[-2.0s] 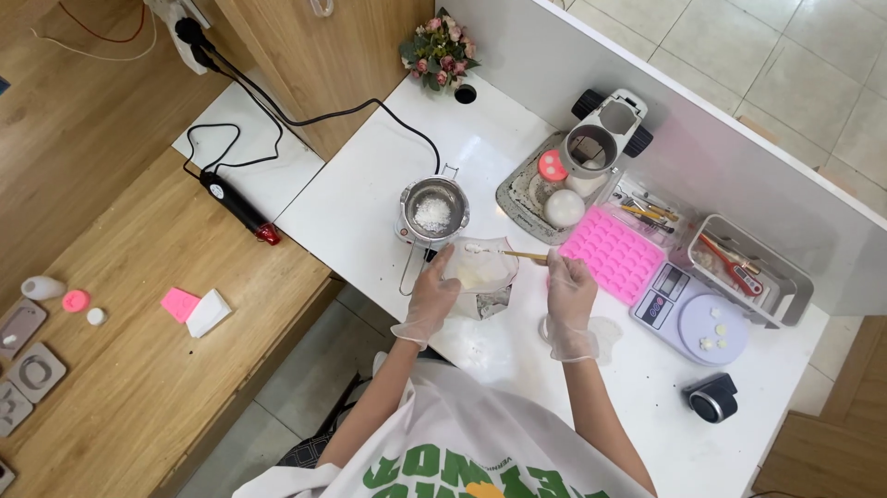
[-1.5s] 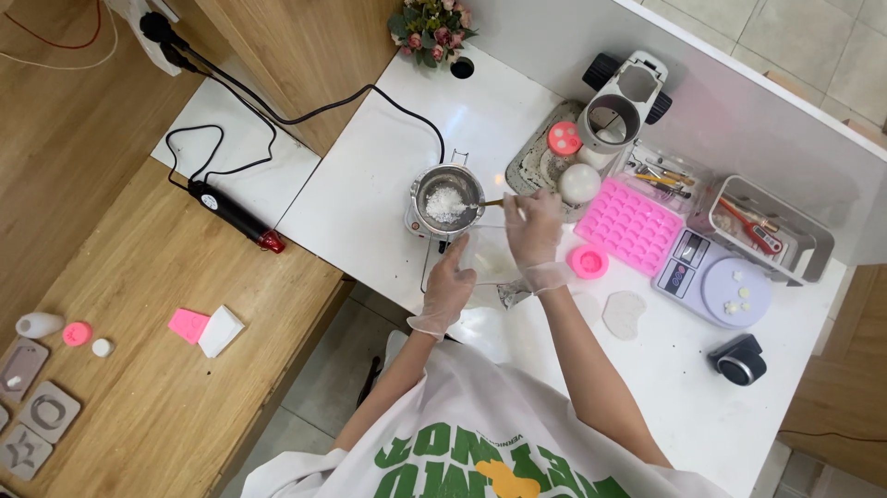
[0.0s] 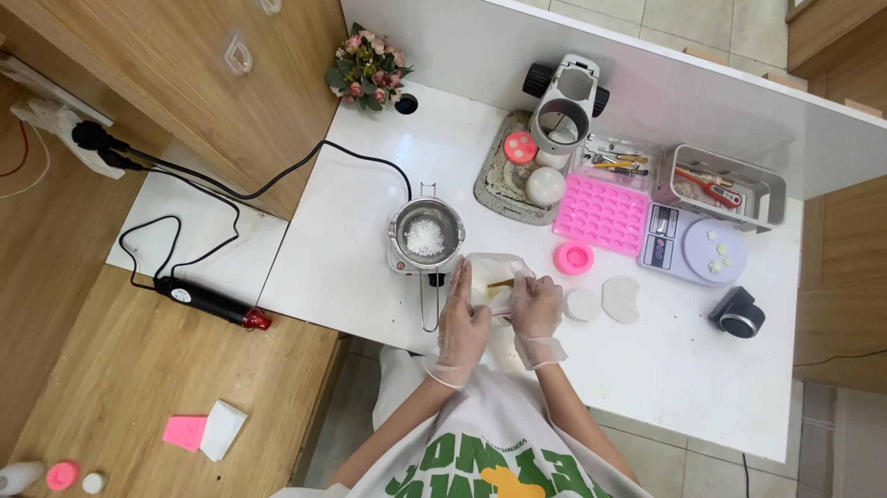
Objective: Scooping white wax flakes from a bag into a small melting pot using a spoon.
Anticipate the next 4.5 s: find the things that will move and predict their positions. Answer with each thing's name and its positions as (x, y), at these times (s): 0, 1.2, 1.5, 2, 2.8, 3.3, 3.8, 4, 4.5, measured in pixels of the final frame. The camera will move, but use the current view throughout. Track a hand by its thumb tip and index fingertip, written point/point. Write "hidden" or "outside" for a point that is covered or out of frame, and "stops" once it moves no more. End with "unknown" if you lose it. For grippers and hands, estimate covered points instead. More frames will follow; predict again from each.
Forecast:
small gold-handled spoon: (504, 284) (494, 246) (459, 239) (514, 284) (492, 295) (495, 297) (506, 296) (510, 289) (453, 233)
clear zip bag of wax flakes: (493, 282) (493, 287) (474, 294) (489, 285) (483, 291) (483, 293) (482, 288) (479, 287) (464, 295)
left hand: (481, 312)/(470, 258) (471, 308)/(458, 261) (463, 305)/(450, 262) (469, 311)/(457, 262) (467, 318)/(460, 266) (474, 328)/(472, 273) (461, 320)/(453, 266) (456, 317)/(445, 266) (454, 320)/(443, 274)
right hand: (518, 278)/(518, 285) (532, 236)/(529, 246) (461, 236)/(467, 240) (526, 276)/(530, 285) (506, 294)/(507, 300) (512, 294)/(515, 302) (546, 290)/(537, 302) (555, 279)/(547, 297) (467, 222)/(467, 239)

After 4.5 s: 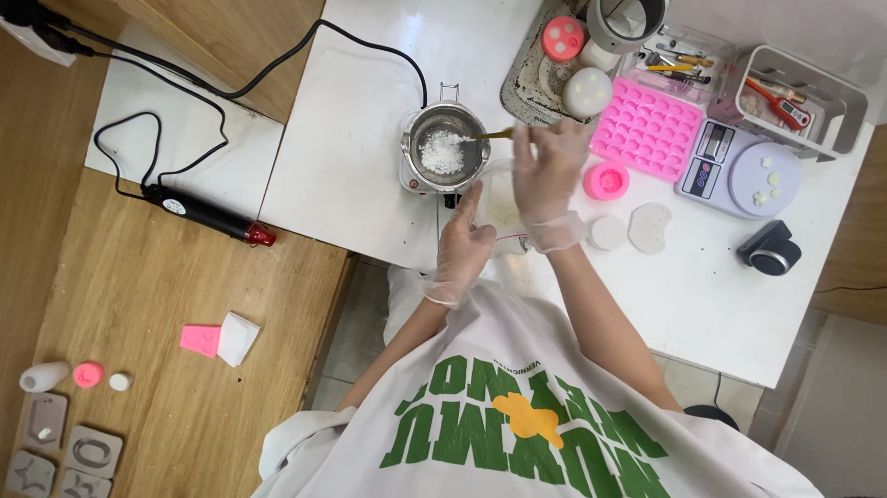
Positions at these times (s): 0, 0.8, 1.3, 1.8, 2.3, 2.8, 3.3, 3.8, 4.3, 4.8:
small gold-handled spoon: (499, 134) (542, 215) (539, 217) (562, 216) (532, 150) (503, 138) (552, 216) (536, 215) (565, 211) (513, 140)
clear zip bag of wax flakes: (502, 208) (526, 203) (531, 213) (533, 206) (521, 204) (507, 206) (531, 205) (527, 213) (529, 202) (513, 201)
left hand: (488, 235)/(480, 182) (510, 250)/(512, 185) (519, 258)/(531, 197) (500, 239)/(500, 177) (490, 225)/(486, 170) (494, 230)/(489, 173) (510, 250)/(511, 183) (512, 257)/(519, 195) (498, 234)/(493, 175) (490, 219)/(483, 169)
right hand: (518, 121)/(515, 143) (564, 215)/(562, 224) (559, 217)/(555, 227) (612, 218)/(600, 234) (585, 145)/(572, 155) (519, 140)/(525, 147) (571, 215)/(573, 223) (557, 217)/(552, 224) (612, 213)/(601, 226) (560, 131)/(553, 140)

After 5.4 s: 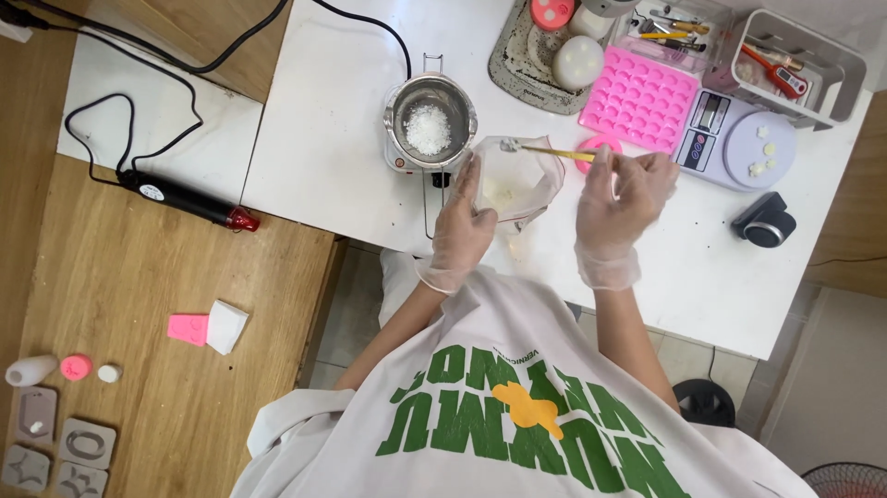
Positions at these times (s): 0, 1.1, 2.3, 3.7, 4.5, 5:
small gold-handled spoon: (552, 152) (531, 194) (451, 105) (535, 198) (494, 127) (517, 142)
clear zip bag of wax flakes: (516, 181) (514, 193) (482, 203) (519, 189) (491, 188) (500, 186)
left hand: (489, 216)/(479, 153) (489, 230)/(484, 164) (470, 200)/(462, 149) (494, 224)/(489, 160) (460, 196)/(452, 150) (469, 201)/(458, 146)
right hand: (603, 146)/(596, 166) (567, 193)/(555, 210) (450, 97)/(464, 108) (579, 202)/(567, 216) (550, 117)/(534, 125) (559, 136)/(558, 153)

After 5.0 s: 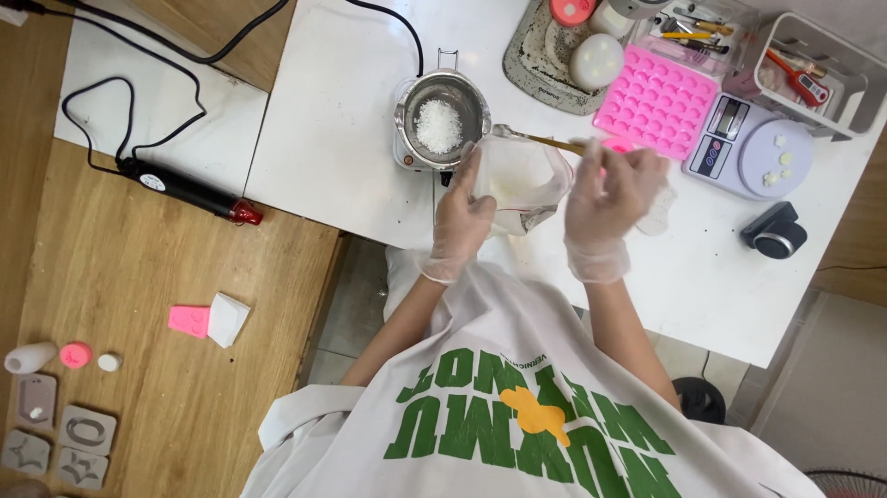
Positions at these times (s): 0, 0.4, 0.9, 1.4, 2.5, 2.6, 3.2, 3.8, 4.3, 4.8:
small gold-handled spoon: (543, 141) (527, 194) (543, 202) (557, 195) (552, 153) (572, 184) (535, 209) (550, 199) (540, 145) (470, 139)
clear zip bag of wax flakes: (521, 184) (526, 186) (536, 197) (529, 185) (524, 189) (522, 189) (511, 199) (523, 189) (508, 190) (496, 211)
left hand: (488, 199)/(478, 142) (519, 230)/(514, 166) (525, 240)/(533, 178) (492, 213)/(488, 150) (491, 213)/(482, 153) (497, 223)/(486, 157) (524, 253)/(532, 192) (499, 224)/(496, 157) (475, 188)/(467, 137) (489, 197)/(478, 144)
right hand: (588, 136)/(586, 153) (544, 195)/(545, 207) (564, 207)/(556, 211) (608, 204)/(596, 213) (598, 148)/(596, 168) (617, 181)/(613, 203) (547, 214)/(546, 217) (597, 209)/(586, 216) (594, 146)/(581, 156) (480, 133)/(493, 139)

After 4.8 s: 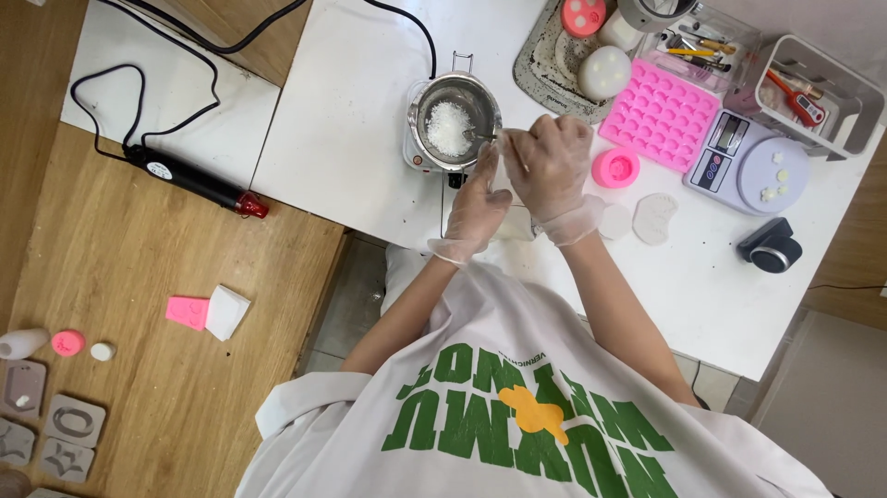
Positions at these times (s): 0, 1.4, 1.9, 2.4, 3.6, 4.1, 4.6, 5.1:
small gold-handled spoon: (491, 137) (554, 205) (562, 167) (465, 126) (527, 208) (543, 202) (539, 129) (525, 121)
clear zip bag of wax flakes: (510, 210) (539, 192) (517, 187) (497, 218) (507, 196) (521, 191) stops
left hand: (505, 196)/(495, 143) (513, 220)/(515, 156) (476, 188)/(476, 137) (484, 195)/(481, 151) (496, 236)/(511, 183) (488, 219)/(489, 162) (493, 195)/(494, 151) (495, 202)/(491, 154)
right hand: (501, 132)/(513, 138) (595, 209)/(585, 220) (615, 168)/(601, 182) (467, 135)/(484, 147) (545, 215)/(539, 218) (590, 203)/(581, 214) (590, 120)/(579, 137) (546, 110)/(550, 119)

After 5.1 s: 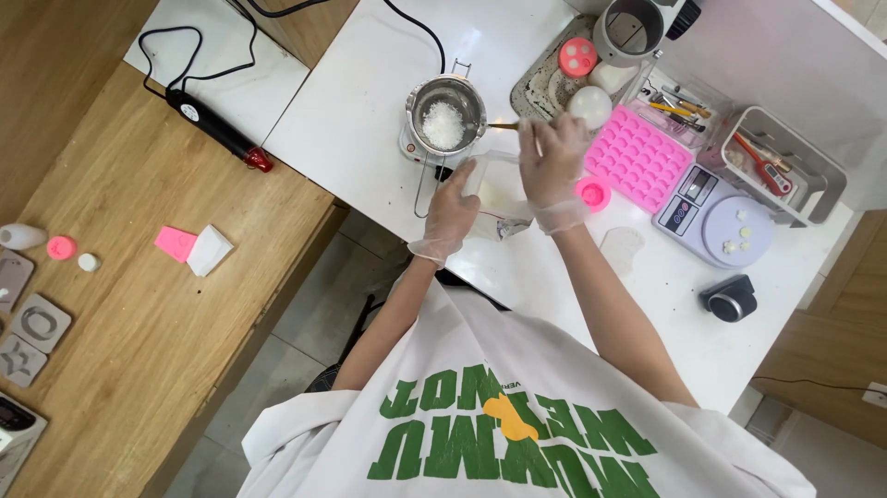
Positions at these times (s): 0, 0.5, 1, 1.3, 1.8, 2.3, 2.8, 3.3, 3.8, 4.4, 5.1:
small gold-handled spoon: (504, 126) (527, 201) (534, 202) (541, 198) (557, 186) (499, 117) (550, 189) (527, 204) (520, 219) (540, 221) (550, 176)
clear zip bag of wax flakes: (498, 196) (520, 193) (523, 190) (516, 187) (516, 190) (496, 186) (506, 189) (523, 190) (519, 199) (527, 201) (508, 192)
left hand: (471, 199)/(474, 157) (495, 211)/(494, 158) (506, 214)/(514, 164) (486, 198)/(490, 147) (482, 196)/(489, 148) (482, 198)/(490, 150) (474, 198)/(481, 149) (497, 227)/(509, 173) (496, 232)/(514, 181) (497, 224)/(515, 171) (472, 193)/(476, 146)
right hand: (523, 119)/(526, 127) (540, 196)/(544, 206) (558, 209)/(553, 215) (578, 205)/(570, 214) (603, 193)/(591, 205) (514, 112)/(513, 128) (577, 190)/(573, 205) (542, 208)/(542, 216) (534, 227)/(532, 235) (566, 231)/(555, 236) (593, 188)/(581, 194)

